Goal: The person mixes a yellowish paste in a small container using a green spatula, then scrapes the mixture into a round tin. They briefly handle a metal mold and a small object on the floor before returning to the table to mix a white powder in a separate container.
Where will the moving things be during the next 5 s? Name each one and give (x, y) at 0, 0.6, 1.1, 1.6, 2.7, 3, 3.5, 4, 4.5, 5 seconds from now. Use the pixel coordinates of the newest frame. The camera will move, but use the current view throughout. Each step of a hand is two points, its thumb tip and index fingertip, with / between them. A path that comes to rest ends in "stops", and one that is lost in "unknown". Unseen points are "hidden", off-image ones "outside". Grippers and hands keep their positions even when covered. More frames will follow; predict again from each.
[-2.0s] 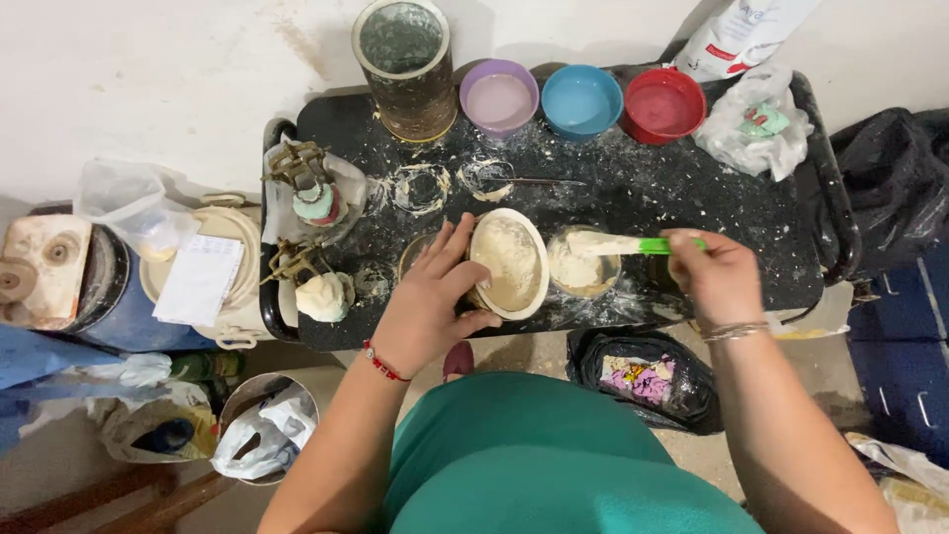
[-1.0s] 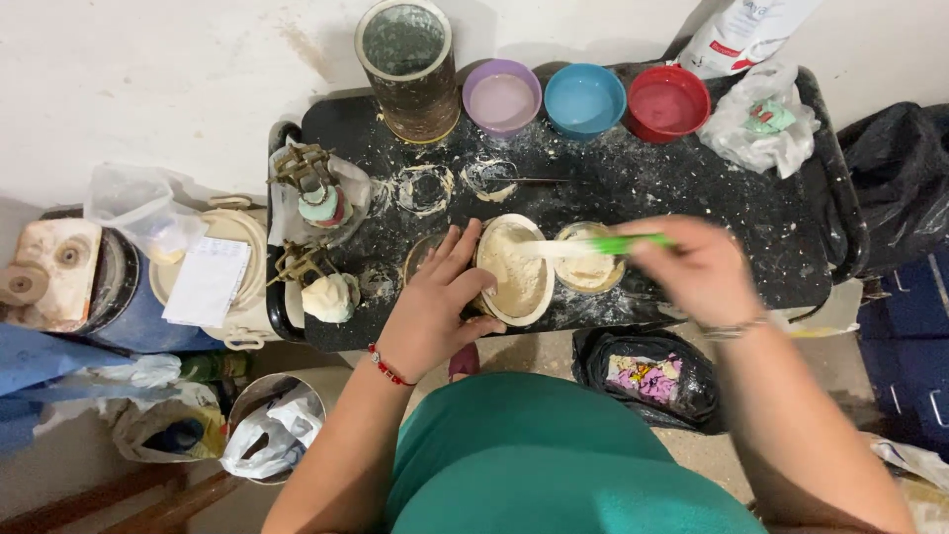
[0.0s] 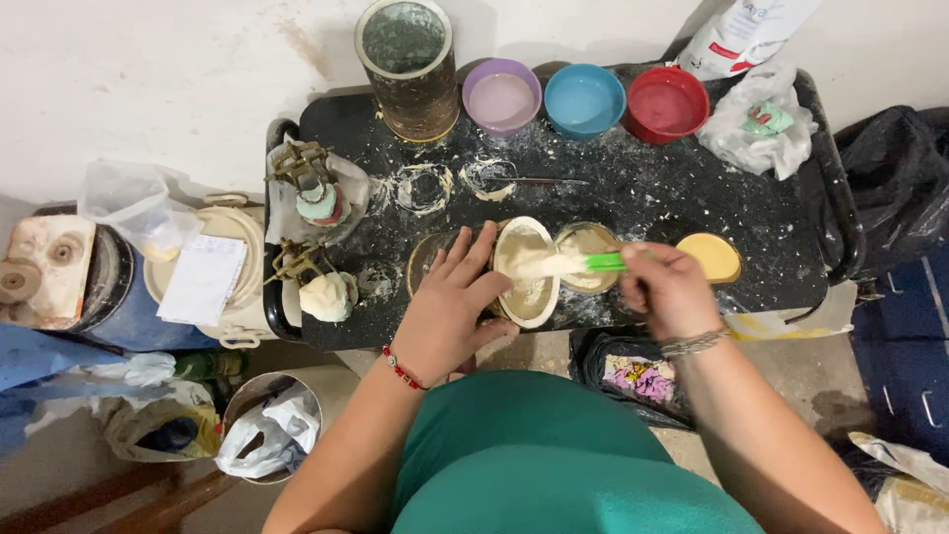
green-handled spatula: (584, 263) (627, 261) (628, 254) (538, 276) (627, 263) (624, 259) (565, 283) stops
tall canister of yellowish powder: (500, 271) (487, 265) (485, 267) (495, 272) (480, 266) (458, 265) (249, 79) (294, 53) (313, 77) (313, 77)
blue plastic bowl: (584, 101) (584, 101) (584, 101) (584, 101) (584, 101) (584, 101) (584, 101) (584, 101) (581, 113) (597, 151)
left hand: (512, 329)/(504, 288) (493, 319)/(478, 284) (492, 323)/(475, 288) (508, 331)/(499, 289) (476, 323)/(459, 287) (455, 321)/(434, 296) (252, 149)/(210, 128) (296, 84)/(268, 76) (324, 118)/(279, 95) (496, 286)/(493, 260)
right hand: (626, 251)/(618, 251) (647, 267)/(643, 256) (656, 253)/(645, 246) (550, 270)/(538, 267) (649, 271)/(644, 260) (647, 247)/(636, 258) (628, 245)/(623, 251) (566, 250)/(569, 252) (575, 155)/(589, 143) (607, 203)/(617, 188)

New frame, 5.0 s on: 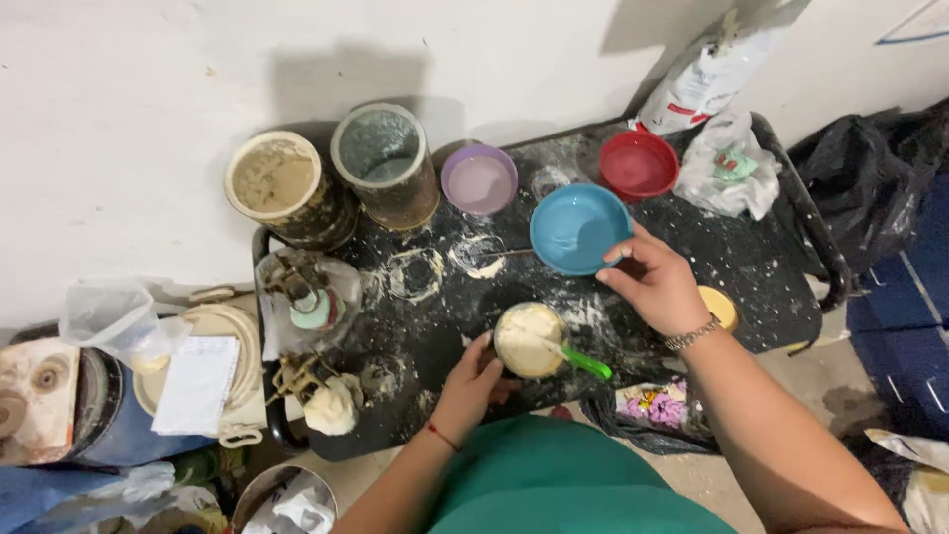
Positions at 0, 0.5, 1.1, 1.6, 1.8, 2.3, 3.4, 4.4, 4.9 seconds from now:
green-handled spatula: (569, 353) (569, 353) (569, 353) (569, 353) (569, 353) (569, 353) (582, 326) (562, 329) (560, 345)
blue plastic bowl: (580, 230) (597, 295) (594, 302) (590, 298) (591, 292) (568, 186) (556, 171) stops
left hand: (499, 361)/(491, 332) (498, 342)/(491, 320) (505, 365)/(489, 333) (503, 372)/(485, 337) (501, 372)/(481, 338) (485, 389)/(469, 355) (542, 371)/(500, 296) (547, 369)/(507, 294) (547, 366)/(508, 295)
right hand: (597, 274)/(605, 259) (620, 334)/(625, 321) (622, 339)/(624, 329) (619, 338)/(621, 326) (616, 327)/(620, 313) (577, 218)/(587, 210) (576, 337)/(573, 321) (555, 335)/(544, 326) (558, 348)/(543, 341)

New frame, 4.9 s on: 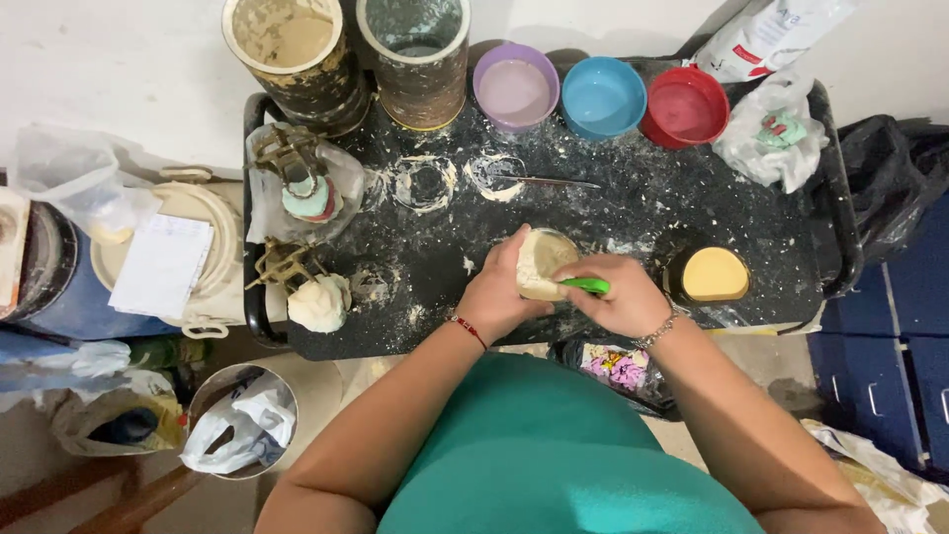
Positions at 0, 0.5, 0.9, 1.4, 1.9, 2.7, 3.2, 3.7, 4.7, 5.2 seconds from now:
green-handled spatula: (572, 283) (584, 278) (566, 268) (573, 277) (583, 272) (578, 278) (588, 276) (586, 259) (565, 274) (564, 275)
right hand: (570, 287)/(556, 276) (578, 281)/(560, 273) (563, 269)/(541, 258) (567, 280)/(551, 268) (579, 275)/(560, 267) (567, 283)/(557, 274) (577, 278)/(561, 270) (578, 262)/(565, 252) (558, 274)/(548, 266) (555, 277)/(543, 267)

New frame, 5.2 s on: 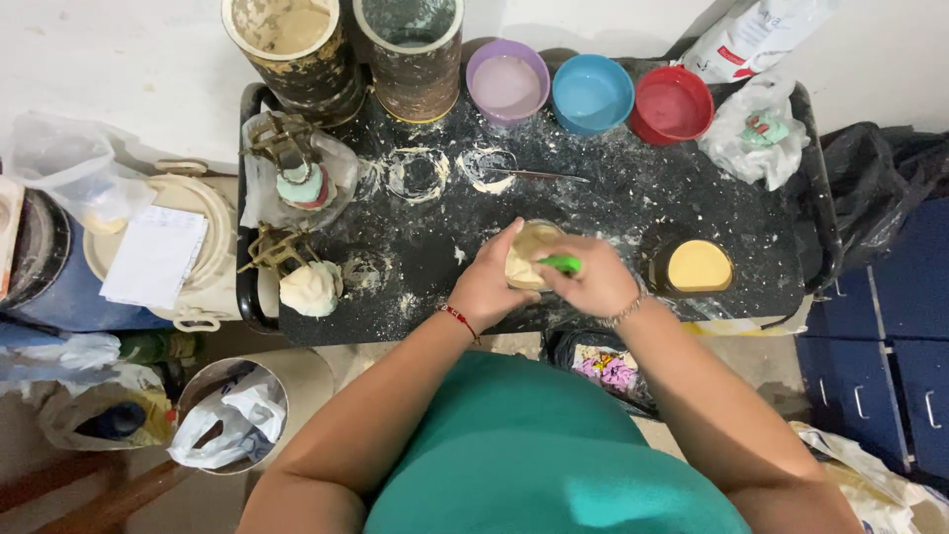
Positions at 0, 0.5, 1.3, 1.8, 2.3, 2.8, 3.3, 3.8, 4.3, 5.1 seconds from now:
green-handled spatula: (552, 263) (549, 267) (578, 237) (589, 247) (521, 241) (507, 220) (545, 257) (551, 250) (553, 266) (563, 282)
small clear mixing cup: (532, 255) (534, 255) (536, 258) (538, 276) (536, 277) (513, 263) (522, 246) (523, 248) (532, 253) (557, 264)
left hand: (541, 288)/(519, 217) (542, 292)/(519, 220) (539, 305)/(519, 214) (523, 306)/(511, 225) (515, 249)/(528, 233) (484, 238)/(507, 214) (490, 219)/(513, 203) (492, 217)/(517, 207) (503, 219)/(530, 206) (534, 230)/(559, 224)
right hand: (543, 265)/(532, 256) (543, 271)/(535, 261) (555, 241)/(562, 229) (596, 244)/(589, 236) (545, 228)/(546, 222) (555, 204)/(547, 206) (568, 258)/(582, 268) (563, 248)/(583, 259) (577, 256)/(601, 270) (616, 257)/(622, 271)

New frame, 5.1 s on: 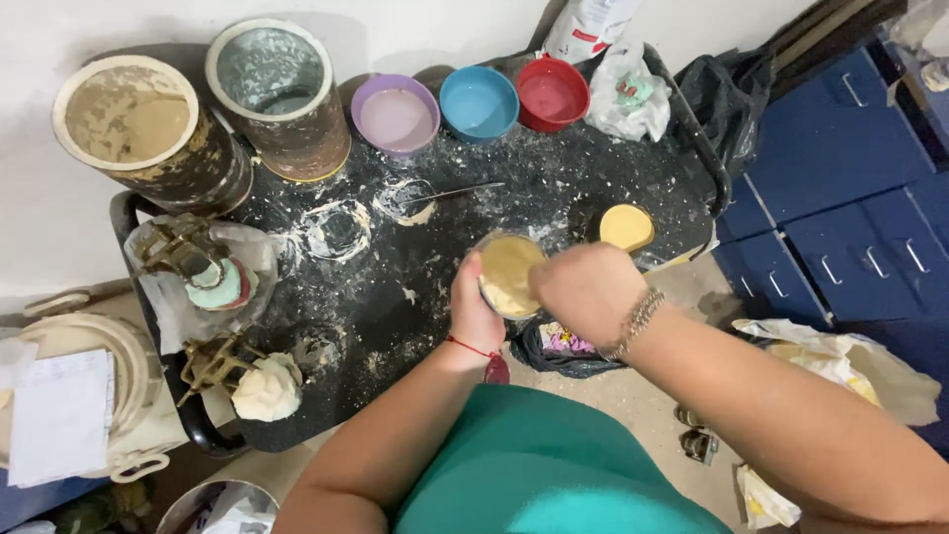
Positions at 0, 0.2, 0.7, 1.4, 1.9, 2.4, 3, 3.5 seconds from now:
green-handled spatula: (525, 292) (547, 270) (532, 287) (535, 274) (539, 282) (544, 246) (581, 277) (547, 279)
right hand: (564, 252)/(574, 264) (554, 267)/(568, 277) (556, 261)/(572, 277) (564, 266)/(568, 277) (566, 272)/(568, 284) (568, 252)/(576, 268) (622, 283)/(596, 277) (578, 290)/(587, 317)

